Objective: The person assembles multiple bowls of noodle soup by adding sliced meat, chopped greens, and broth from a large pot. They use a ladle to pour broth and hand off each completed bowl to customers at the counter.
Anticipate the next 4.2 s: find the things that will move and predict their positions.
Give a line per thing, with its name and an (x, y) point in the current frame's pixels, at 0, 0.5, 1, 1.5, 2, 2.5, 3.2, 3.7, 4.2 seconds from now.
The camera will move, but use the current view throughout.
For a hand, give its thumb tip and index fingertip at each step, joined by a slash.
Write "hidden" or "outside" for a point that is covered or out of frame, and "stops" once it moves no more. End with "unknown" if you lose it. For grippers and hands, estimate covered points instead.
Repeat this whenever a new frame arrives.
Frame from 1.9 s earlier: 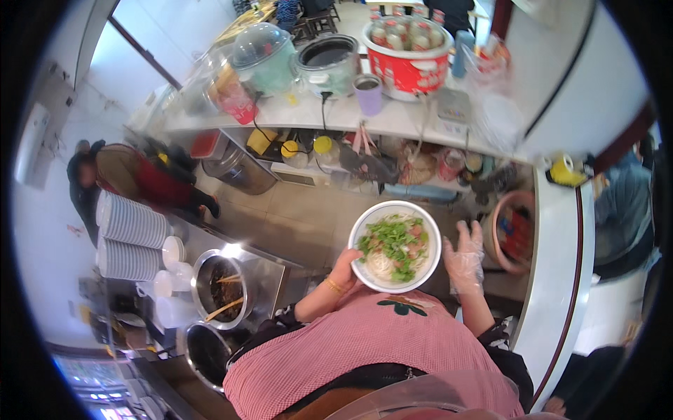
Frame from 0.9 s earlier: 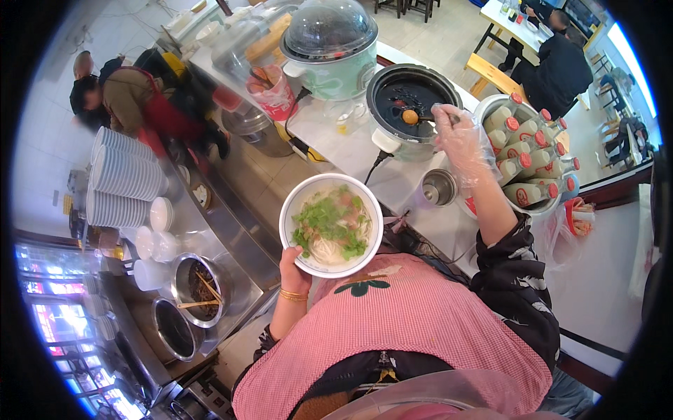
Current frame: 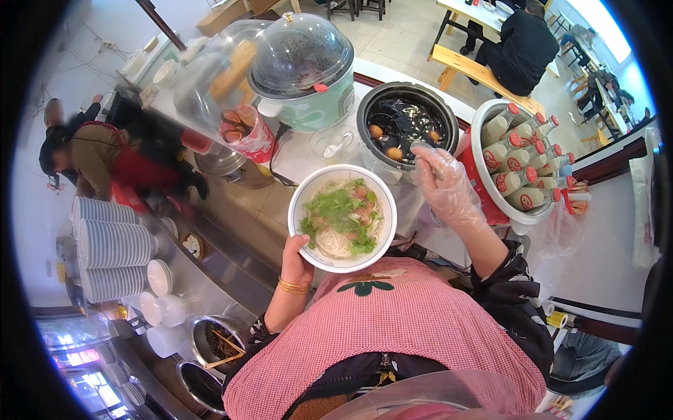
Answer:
white bowl of noodles with greens: (342, 218) (346, 204) (354, 190) (356, 191) (338, 270) (357, 303) (264, 356) (187, 354) (152, 358)
black slotted spoon with metal handle: (416, 145) (416, 139) (389, 158) (421, 127) (407, 160) hidden hidden hidden hidden
brown braised egg: (394, 153) (388, 131) (355, 155) (364, 153) (318, 233) (323, 290) (241, 349) (175, 347) (146, 354)
left hand: (306, 236)/(313, 216) (306, 220)/(315, 201) (314, 201)/(320, 184) (319, 209)/(321, 187) (320, 313)/(317, 287) (370, 336)/(351, 325) (280, 383)/(275, 367) (198, 375)/(197, 364) (160, 373)/(161, 369)
right hand: (422, 162)/(420, 150) (453, 152)/(446, 148) (457, 196)/(447, 187) (480, 180)/(469, 169) (421, 198)/(417, 169) (345, 250)/(333, 259) (174, 315)/(170, 323) (150, 337)/(147, 337) (136, 337)/(133, 338)

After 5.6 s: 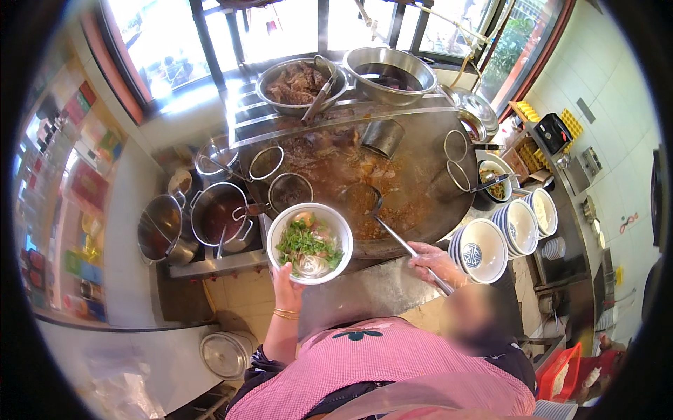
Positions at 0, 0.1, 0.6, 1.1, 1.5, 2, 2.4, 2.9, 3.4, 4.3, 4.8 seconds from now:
long metal soup ladle: (400, 237) (394, 226) (381, 233) (363, 238) (386, 229) (420, 228) (416, 226) (385, 244) (380, 249) (414, 246) (398, 239)
right hand: (414, 261)/(408, 245) (420, 260)/(413, 243) (439, 283)/(425, 258) (417, 305)/(410, 277) (435, 284)/(423, 259) (428, 254)/(425, 241) (437, 261)/(432, 243) (446, 296)/(430, 270) (434, 312)/(424, 286) (423, 276)/(421, 257) (416, 273)/(414, 254)

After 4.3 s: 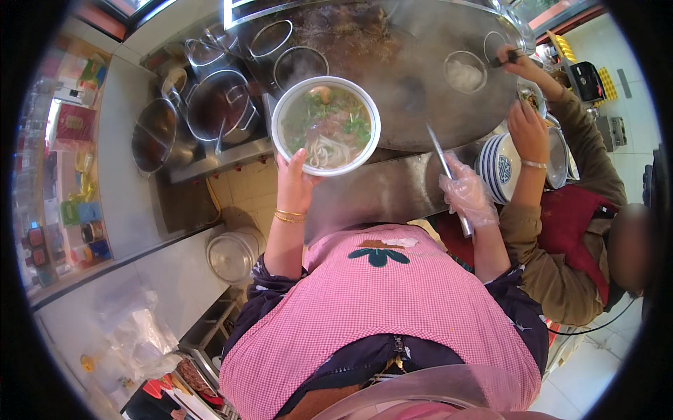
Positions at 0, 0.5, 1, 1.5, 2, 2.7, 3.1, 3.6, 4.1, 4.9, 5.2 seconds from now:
white bowl of noodles with greens: (326, 126) (325, 126) (326, 123) (328, 120) (290, 172) (250, 357) (230, 395) (207, 412) (199, 402) stops
brown braised egg: (320, 94) (322, 93) (317, 92) (295, 115) (271, 141) (228, 359) (218, 399) (199, 415) (192, 404) stops
long metal soup ladle: (435, 144) (419, 133) (408, 138) (394, 130) (322, 67) hidden hidden hidden hidden hidden hidden
left hand: (302, 150)/(296, 138) (302, 149)/(295, 138) (301, 146)/(298, 135) (296, 133)/(300, 132) (261, 207)/(266, 186) (261, 375)/(256, 363) (245, 407)/(241, 397) outside/(213, 412) (208, 410)/(205, 402) (217, 404)/(214, 397) (231, 397)/(230, 392)
right hand: (444, 179)/(442, 157) (437, 174)/(435, 152) (465, 216)/(451, 181) (446, 229)/(443, 195) (360, 112)/(348, 79) (184, 215)/(165, 203) (170, 356)/(167, 362) (172, 396)/(170, 399) (173, 395)/(172, 399) (183, 374)/(179, 372) (188, 377)/(188, 375)

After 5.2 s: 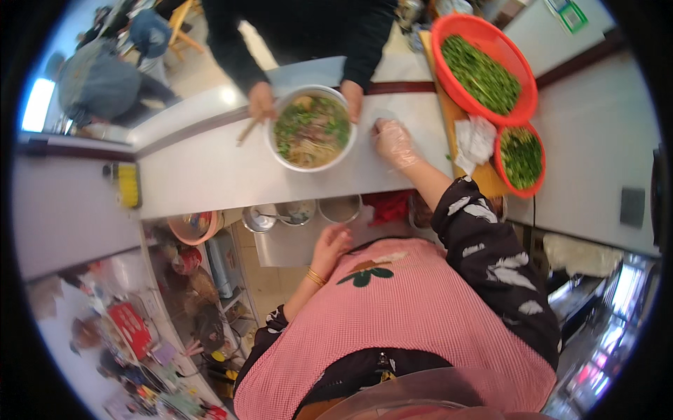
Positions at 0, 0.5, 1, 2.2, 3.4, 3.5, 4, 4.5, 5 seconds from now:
white paper order slip: hidden hidden hidden hidden (407, 197) (375, 226) (349, 244) (394, 239) (362, 247)
left hand: (345, 234)/(345, 225) (430, 176)/(432, 164) (433, 161)/(430, 161) (434, 242)/(432, 240) (424, 184)/(399, 152) (375, 185)/(357, 169) (361, 208)/(359, 178) (385, 222)/(382, 213) (340, 202)/(347, 200)
right hand: (376, 133)/(378, 133) (438, 216)/(443, 217) (453, 221)/(462, 209) (466, 199)/(460, 187) (411, 158)/(413, 128) (374, 201)/(361, 176) (367, 229)/(354, 224) (414, 213)/(412, 215) (382, 199)/(382, 202)

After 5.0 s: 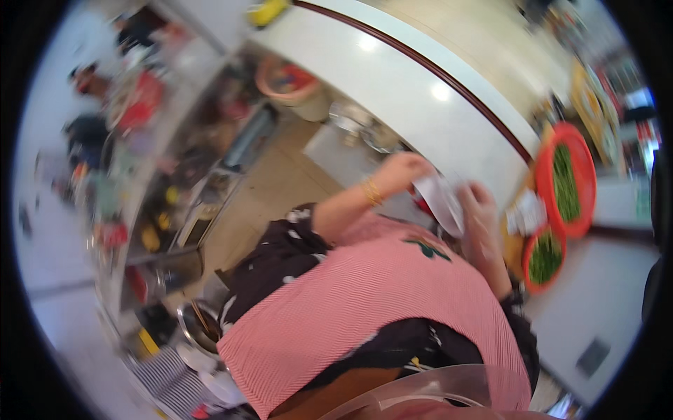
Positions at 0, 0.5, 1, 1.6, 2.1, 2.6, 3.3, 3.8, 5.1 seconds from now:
white paper order slip: (440, 199) (447, 187) (477, 198) (533, 214) (531, 202) stops
white bowl of flat noodles: hidden hidden hidden hidden hidden hidden hidden outside (423, 353)
left hand: (428, 168)/(429, 174) (442, 168)/(449, 177) (473, 181)/(478, 182) (521, 203)/(527, 206) (514, 196)/(529, 194) (483, 253)/(491, 251) (406, 329)/(418, 331) (404, 340)/(397, 341) (407, 356)/(415, 336)
right hand: (461, 191)/(456, 195) (459, 192)/(454, 189) (478, 202)/(476, 205) (527, 232)/(527, 233) (500, 248)/(496, 251) (508, 268)/(515, 264) (433, 382)/(442, 380) (389, 419)/(387, 417) (426, 369)/(437, 355)

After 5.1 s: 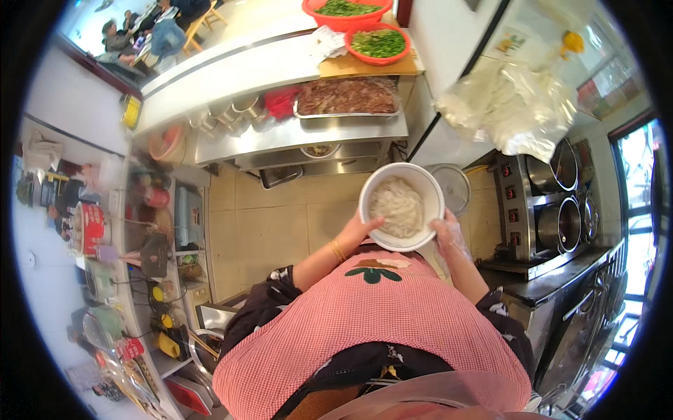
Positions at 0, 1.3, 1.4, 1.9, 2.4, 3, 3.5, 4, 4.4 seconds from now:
white bowl of flat noodles: (401, 207) (248, 90) (246, 89) (246, 98) (242, 92) (253, 86) (263, 86) (262, 80) (262, 79)
handful of sliced meat: hidden hidden hidden hidden (351, 114) (341, 111) (289, 72) (251, 71) (260, 78)
left hand: (383, 219)/(379, 203) (245, 124)/(263, 119) (243, 120)/(260, 115) (234, 119)/(245, 118) (226, 113)/(241, 112) (234, 100)/(250, 99) (244, 97)/(253, 93) (238, 91)/(250, 91) (234, 81)/(252, 87)
right hand: (432, 222)/(431, 205) (356, 113)/(367, 104) (360, 109)/(368, 102) (341, 108)/(350, 107) (356, 107)/(355, 108) (336, 110)/(347, 108) (287, 74)/(288, 75) (254, 80)/(259, 61) (244, 66)/(249, 58)

